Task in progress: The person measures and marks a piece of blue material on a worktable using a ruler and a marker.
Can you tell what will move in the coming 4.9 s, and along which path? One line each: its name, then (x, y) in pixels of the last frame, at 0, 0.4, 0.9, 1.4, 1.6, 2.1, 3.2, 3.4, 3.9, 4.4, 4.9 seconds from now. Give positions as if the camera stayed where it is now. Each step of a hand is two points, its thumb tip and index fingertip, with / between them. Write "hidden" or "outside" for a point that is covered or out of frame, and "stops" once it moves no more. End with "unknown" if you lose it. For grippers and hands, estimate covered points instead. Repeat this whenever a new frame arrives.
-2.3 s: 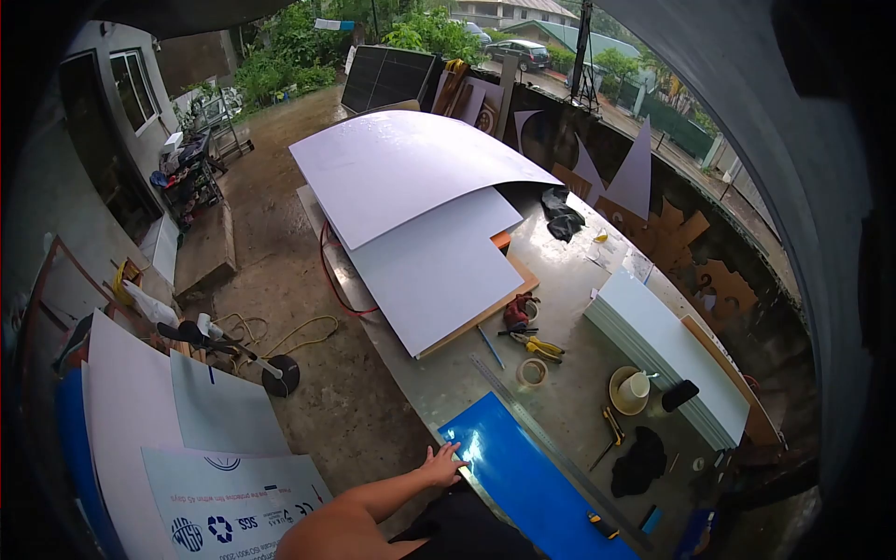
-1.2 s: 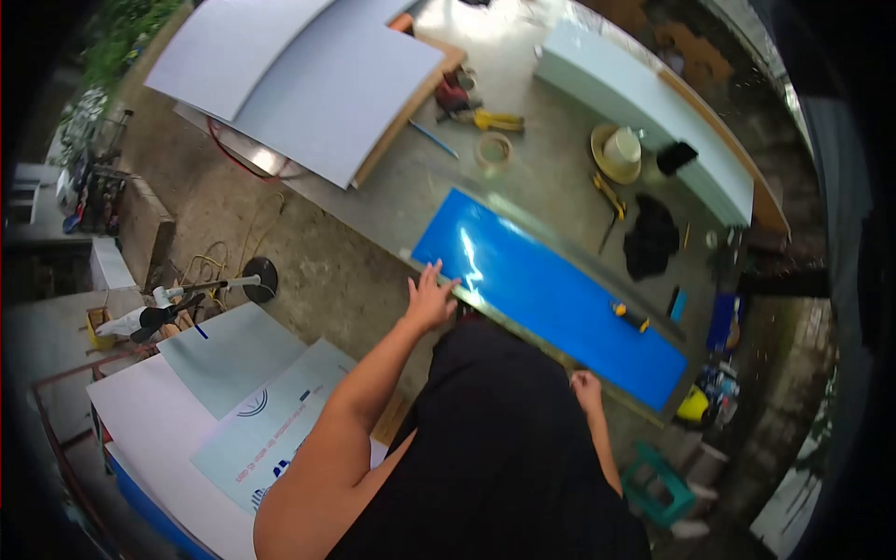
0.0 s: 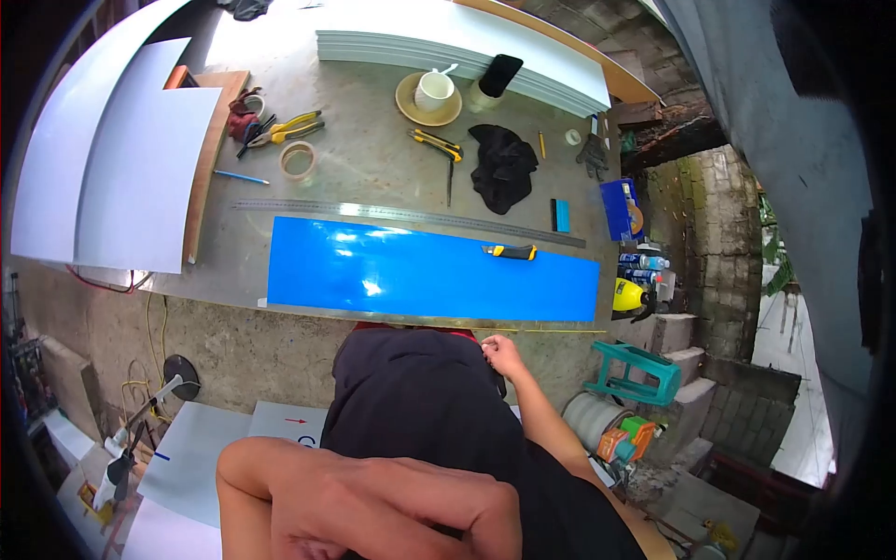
left hand: outside outside (459, 323)/(446, 316) (371, 384)/(365, 390) (400, 378)/(393, 383) (396, 384)/(384, 382) (332, 332)/(319, 306) (326, 330)/(318, 296) (323, 316)/(322, 287) (322, 219)/(322, 201) (345, 218)/(343, 202)
right hand: (482, 346)/(482, 342) (481, 353)/(482, 350) (495, 354)/(494, 352) (527, 373)/(525, 372) (528, 372)/(526, 371) (533, 368)/(530, 367) (504, 351)/(502, 349) (495, 353)/(494, 351) (490, 345)/(489, 343) (490, 354)/(489, 353) (480, 362)/(481, 360)

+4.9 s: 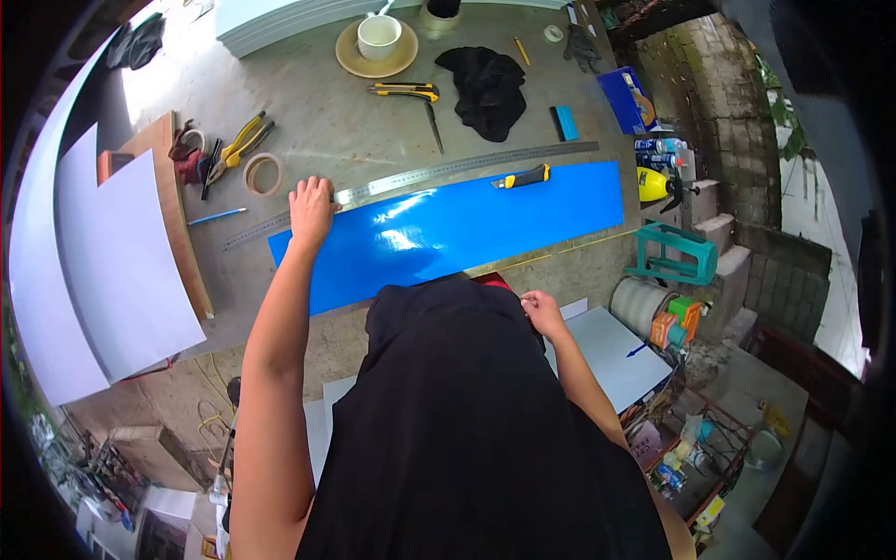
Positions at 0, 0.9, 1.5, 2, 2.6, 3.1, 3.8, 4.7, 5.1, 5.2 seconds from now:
long steel ruler: (409, 178) (411, 178) (439, 254) (443, 250) (442, 252) (447, 249) (467, 240) (467, 240) (487, 230) (485, 230)
black marker pen: (435, 129) (435, 129) (435, 129) (435, 129) (435, 129) (435, 129) (456, 149) (643, 281) (641, 225) (635, 217)
left hand: (338, 207)/(328, 193) (340, 194)/(333, 199) (389, 273)/(382, 275) (388, 280)/(375, 275) (384, 284)/(383, 268) (383, 283)/(383, 263) (454, 320)/(446, 306) (522, 293)/(521, 277) (531, 243)/(526, 226) (529, 239)/(523, 223)
right hand: (521, 301)/(522, 297) (519, 298)/(519, 293) (527, 296)/(526, 294) (529, 297)/(528, 293) (528, 288)/(528, 284) (474, 166)/(474, 164) (466, 173)/(461, 163) (639, 267)/(638, 262) (633, 213)/(635, 209) (626, 206)/(628, 202)

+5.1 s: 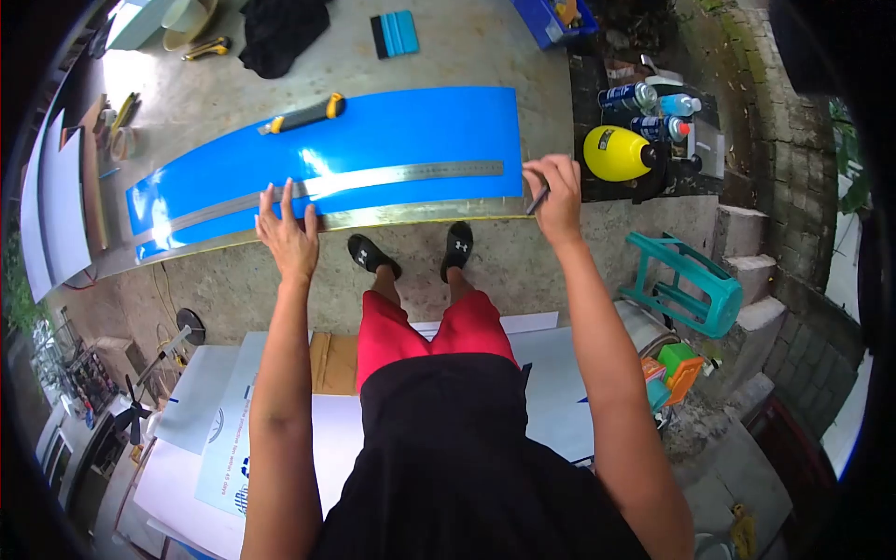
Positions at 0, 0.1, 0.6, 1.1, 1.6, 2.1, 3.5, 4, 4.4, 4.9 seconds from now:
long steel ruler: (297, 189) (302, 189) (308, 196) (322, 192) (320, 192) (331, 189) (323, 190) (327, 186) (319, 187) (316, 193)
black marker pen: (538, 199) (533, 185) (525, 178) stops
right hand: (526, 175)/(530, 167) (519, 164)/(522, 156) (502, 170)/(510, 160) stops

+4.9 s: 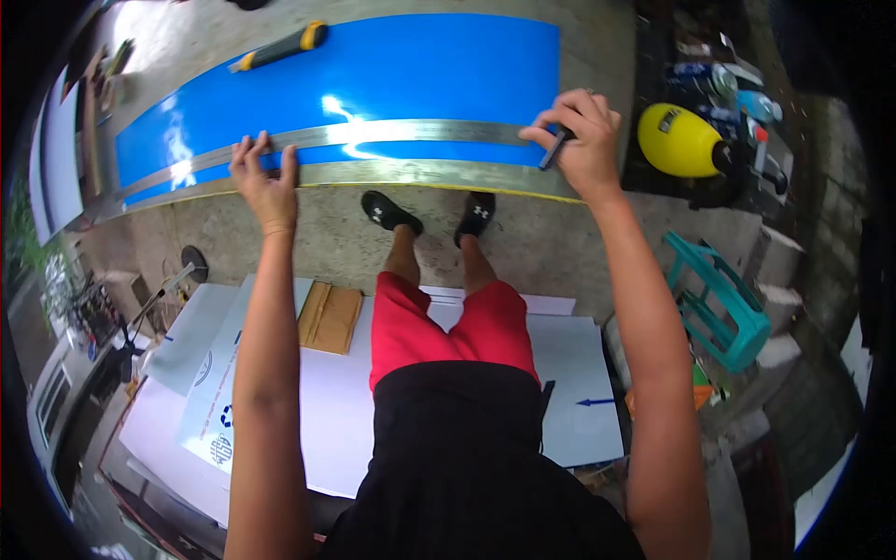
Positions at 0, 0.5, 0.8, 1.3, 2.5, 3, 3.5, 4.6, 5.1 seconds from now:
long steel ruler: (305, 137) (300, 137) (299, 138) (301, 133) (259, 144) (259, 144) (259, 144) (261, 147) (263, 151)
black marker pen: (553, 148) (553, 150) (553, 149) (608, 194) (166, 241) (108, 178) (100, 274) (133, 223) (137, 198)
left hand: (292, 147)/(266, 134) (289, 146)/(262, 132) (288, 145)/(263, 132) (290, 149)/(257, 132) (177, 294)/(174, 285) (138, 266)/(137, 261) (105, 215)/(102, 209) (123, 187)/(108, 166) (125, 188)/(109, 166)
right hand: (527, 137)/(546, 126) (525, 138)/(543, 129) (525, 138)/(542, 128) (578, 150)/(578, 149) (151, 227)/(159, 225) (104, 166)/(112, 168) (97, 252)/(103, 254) (133, 215)/(131, 213) (137, 193)/(134, 190)

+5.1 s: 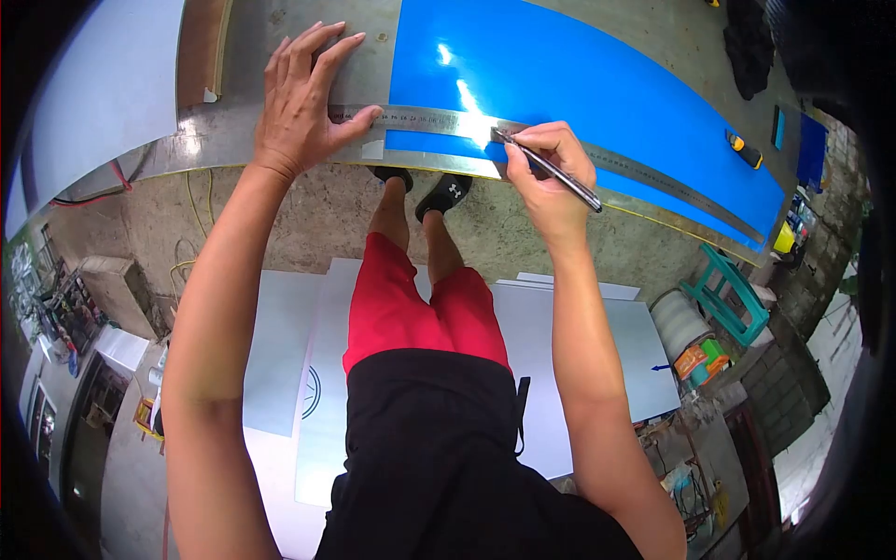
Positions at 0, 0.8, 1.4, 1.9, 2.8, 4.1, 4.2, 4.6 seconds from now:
black marker pen: (549, 169) (538, 174) (536, 176) (534, 175) (533, 175) (494, 163) stops
right hand: (508, 149)/(519, 143) (497, 152)/(509, 150) (494, 152)/(508, 151) (492, 153)/(505, 150) (492, 153)/(505, 149) (449, 146)/(461, 142) stops

